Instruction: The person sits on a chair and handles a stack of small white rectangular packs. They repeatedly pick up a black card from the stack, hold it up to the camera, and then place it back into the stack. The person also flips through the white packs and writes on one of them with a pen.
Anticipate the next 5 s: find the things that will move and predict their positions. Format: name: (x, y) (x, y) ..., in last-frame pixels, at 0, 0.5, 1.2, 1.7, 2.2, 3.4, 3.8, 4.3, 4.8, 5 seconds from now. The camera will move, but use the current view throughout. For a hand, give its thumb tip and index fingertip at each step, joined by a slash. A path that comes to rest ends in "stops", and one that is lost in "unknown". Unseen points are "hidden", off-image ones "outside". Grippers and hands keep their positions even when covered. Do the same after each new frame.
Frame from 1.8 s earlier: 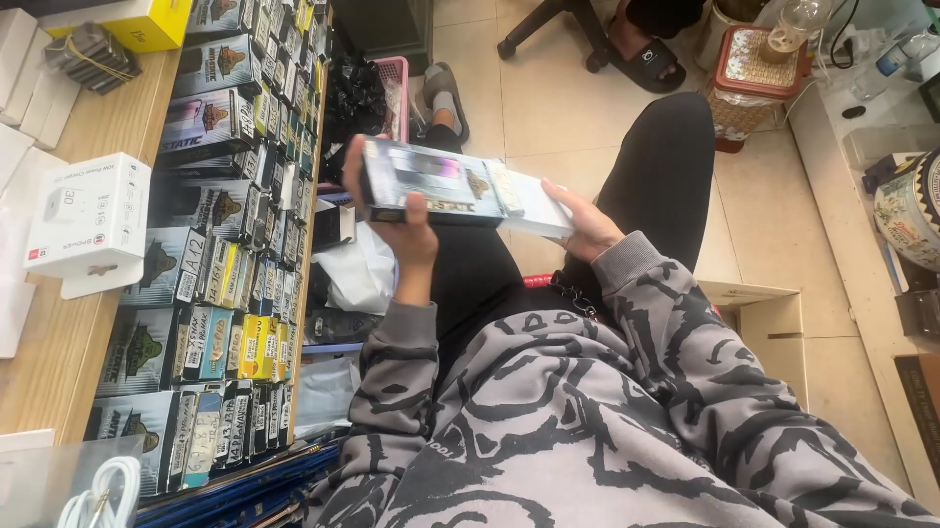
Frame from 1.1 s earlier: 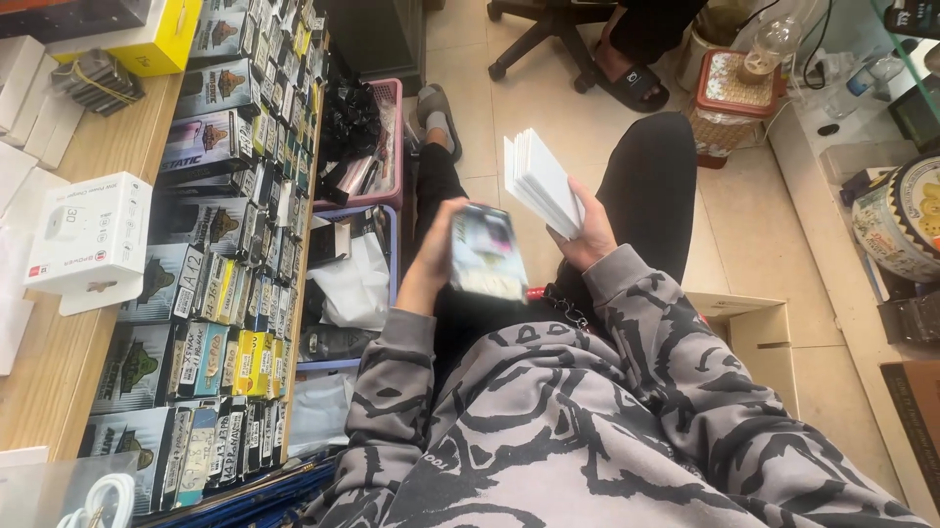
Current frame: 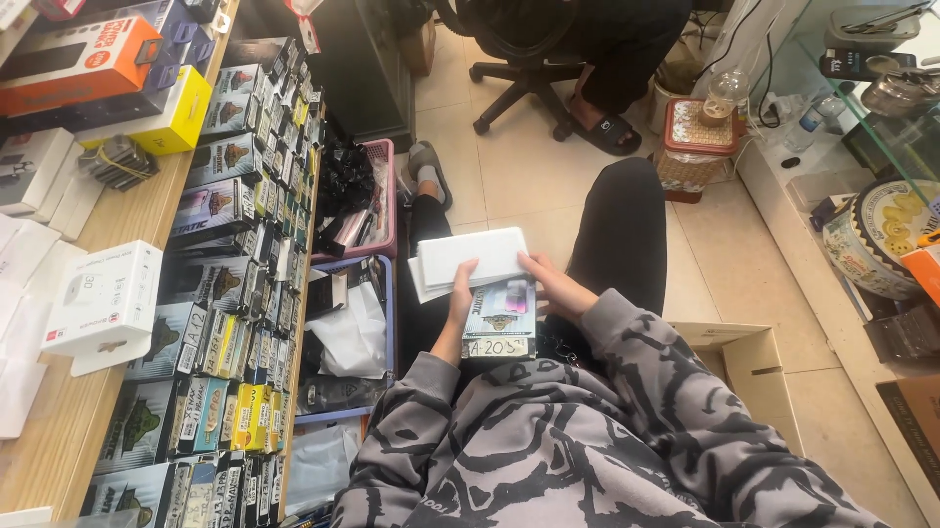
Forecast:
printed screen protector box: (499, 315) (508, 309) (756, 340) (726, 390) hidden hidden hidden hidden hidden hidden
stack of white packs: (470, 260) (471, 259) (482, 262) (487, 266) (491, 270) (526, 271) (514, 281) (499, 284) (497, 286) (504, 293)
white paper sleeve: hidden hidden hidden hidden hidden (526, 271) (517, 281) (529, 274) (531, 249) (527, 251)
left hand: (479, 254)/(484, 252) (488, 254)/(504, 249) (484, 257)/(495, 258) (493, 259)/(500, 263) (500, 274)/(509, 275) (481, 260)/(492, 248) (503, 258)/(513, 257) (509, 259)/(510, 260) (499, 257)/(466, 232) (483, 253)/(502, 242)
right hand: (515, 252)/(516, 256) (546, 303)/(530, 282) (746, 360)/(777, 365) (717, 408)/(740, 413) (758, 333)/(775, 328) (520, 226)/(519, 234) (511, 238)/(519, 241) (540, 224)/(538, 225) (566, 208)/(564, 200) (561, 210)/(557, 203)

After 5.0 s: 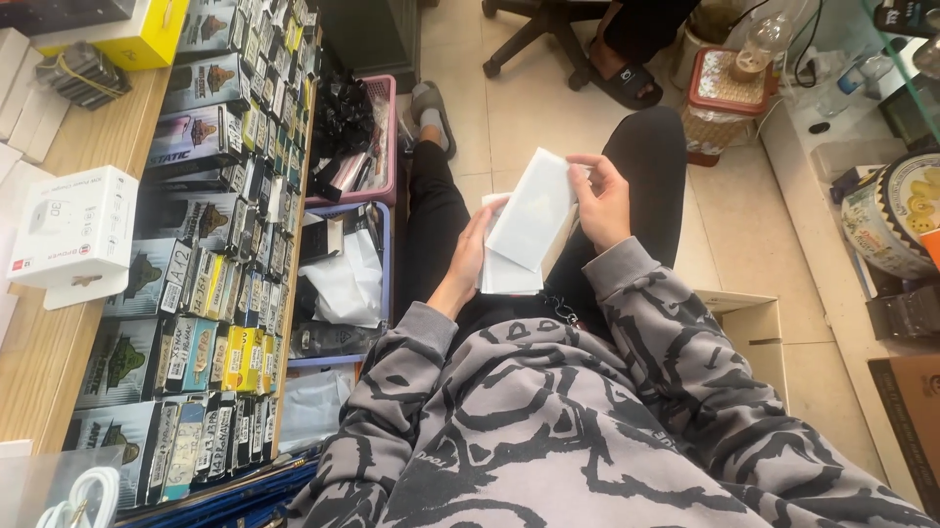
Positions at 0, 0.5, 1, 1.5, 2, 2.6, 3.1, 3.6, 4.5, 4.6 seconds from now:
white paper sleeve: (535, 210) (531, 238) (531, 238) (531, 237) (528, 235) (517, 227) (516, 235) (506, 226) stops
black screen protector with gold logo: hidden hidden hidden (556, 175) (568, 164) (557, 170) (544, 186) (525, 175) (534, 187) (534, 185)
left hand: (490, 209)/(510, 198) (535, 238)/(531, 234) (534, 238)/(528, 235) (531, 236)/(527, 232) (528, 234)/(526, 236) (515, 218)/(519, 234) (518, 222)/(519, 237) (502, 212)/(507, 227) stops
right hand: (575, 168)/(571, 159) (561, 173)/(549, 184) (549, 182)/(549, 187) (569, 159)/(560, 166) (580, 145)/(574, 155) (581, 152)/(582, 176) (560, 173)/(598, 123) (520, 211)/(502, 200) (523, 206)/(512, 180) (516, 221)/(499, 205)

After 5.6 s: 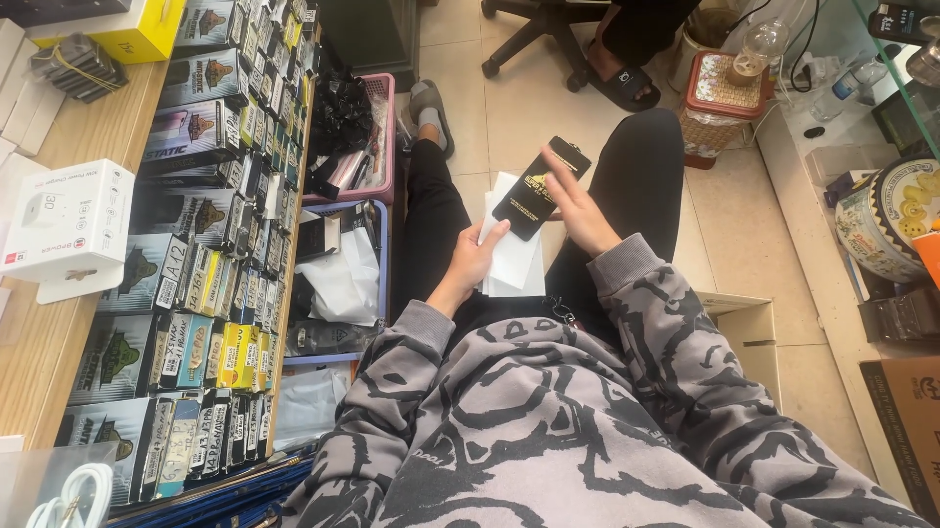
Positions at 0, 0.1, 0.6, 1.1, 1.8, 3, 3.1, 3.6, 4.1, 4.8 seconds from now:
black screen protector with gold logo: (540, 188) (538, 186) (539, 183) (543, 188) (531, 179) (524, 174) (524, 175) (536, 186) (534, 180) (539, 187)
left hand: (514, 217)/(514, 235) (512, 214)/(513, 232) (510, 218)/(513, 231) (517, 221)/(517, 234) (504, 215)/(508, 227) (496, 209)/(503, 222) (495, 208)/(501, 222) (510, 214)/(511, 231) stops
right hand: (546, 176)/(540, 145) (536, 190)/(517, 172) (525, 199)/(503, 205) (571, 160)/(571, 134) (511, 223)/(490, 213) (516, 219)/(496, 210) (523, 206)/(503, 192) (564, 168)/(574, 133) (505, 235)/(488, 203) (554, 172)/(571, 132)

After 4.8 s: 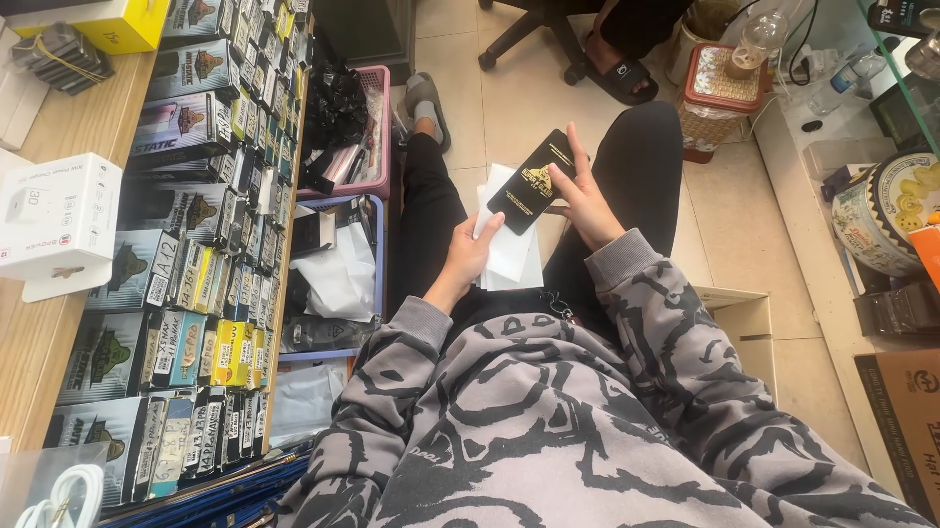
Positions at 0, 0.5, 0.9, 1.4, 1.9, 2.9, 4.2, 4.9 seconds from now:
white paper sleeve: (508, 224) (497, 217) (502, 220) (498, 219) (490, 214) (503, 222) stops
black screen protector with gold logo: (536, 180) (520, 169) (528, 174) (521, 170) (511, 165) (531, 176) stops
left hand: (507, 208)/(509, 227) (493, 201)/(498, 215) (500, 205)/(502, 222) (493, 200)/(498, 219) (483, 199)/(492, 213) (498, 205)/(503, 222) stops
right hand: (552, 165)/(569, 124) (504, 229)/(487, 205) (540, 175)/(539, 141) (513, 202)/(500, 169) (506, 226)/(486, 214) (544, 174)/(545, 135) (514, 201)/(501, 172) (518, 193)/(517, 148)

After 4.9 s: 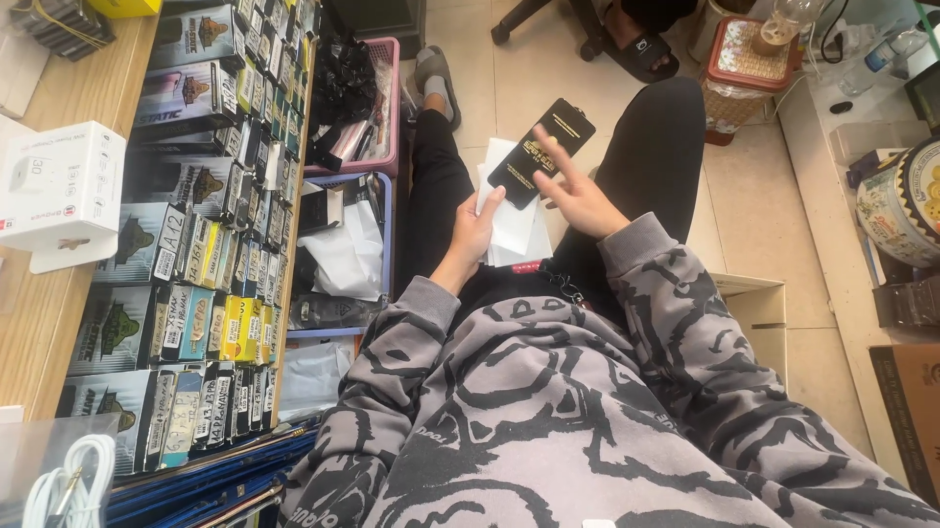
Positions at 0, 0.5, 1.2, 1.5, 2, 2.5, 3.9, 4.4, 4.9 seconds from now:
white paper sleeve: (511, 199) (510, 197) (524, 200) (519, 222) (524, 235) stops
black screen protector with gold logo: (540, 153) (539, 151) (555, 153) (538, 175) (583, 122) (566, 133) (547, 161) (542, 170) (533, 175)
left hand: (505, 181)/(510, 202) (506, 178)/(510, 200) (515, 183)/(524, 203) (503, 176)/(520, 195) (524, 189)/(526, 202) (528, 195)/(529, 202) (532, 195)/(533, 204) (521, 201)/(530, 202) (530, 196)/(530, 204)
right hand: (532, 173)/(533, 125) (556, 150)/(552, 118) (556, 151)/(555, 146) (536, 174)/(539, 166) (593, 133)/(595, 136) (578, 137)/(573, 134) (552, 154)/(545, 147) (560, 157)/(564, 128) (554, 163)/(553, 137)

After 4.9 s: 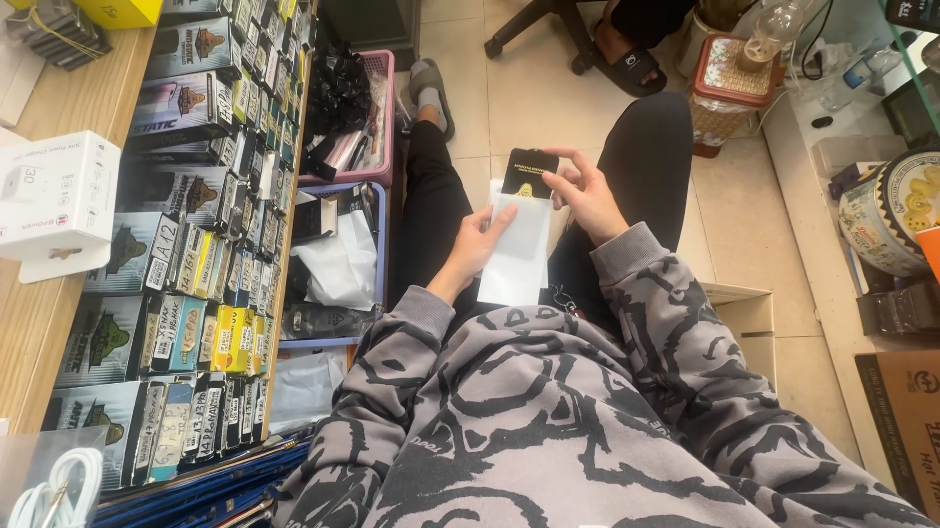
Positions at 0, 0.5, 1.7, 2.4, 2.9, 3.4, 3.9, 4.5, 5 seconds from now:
white paper sleeve: (515, 249) (516, 245) (520, 217) (776, 212) (724, 347) (694, 326) (724, 328) (710, 324) (709, 326)
right hand: (546, 174)/(545, 149) (537, 181)/(534, 162) (542, 174)/(539, 159) (839, 226)/(844, 213) (748, 346)/(758, 342) (712, 339)/(715, 333) (723, 341)/(730, 335) (726, 342)/(733, 343) (714, 342)/(709, 344)

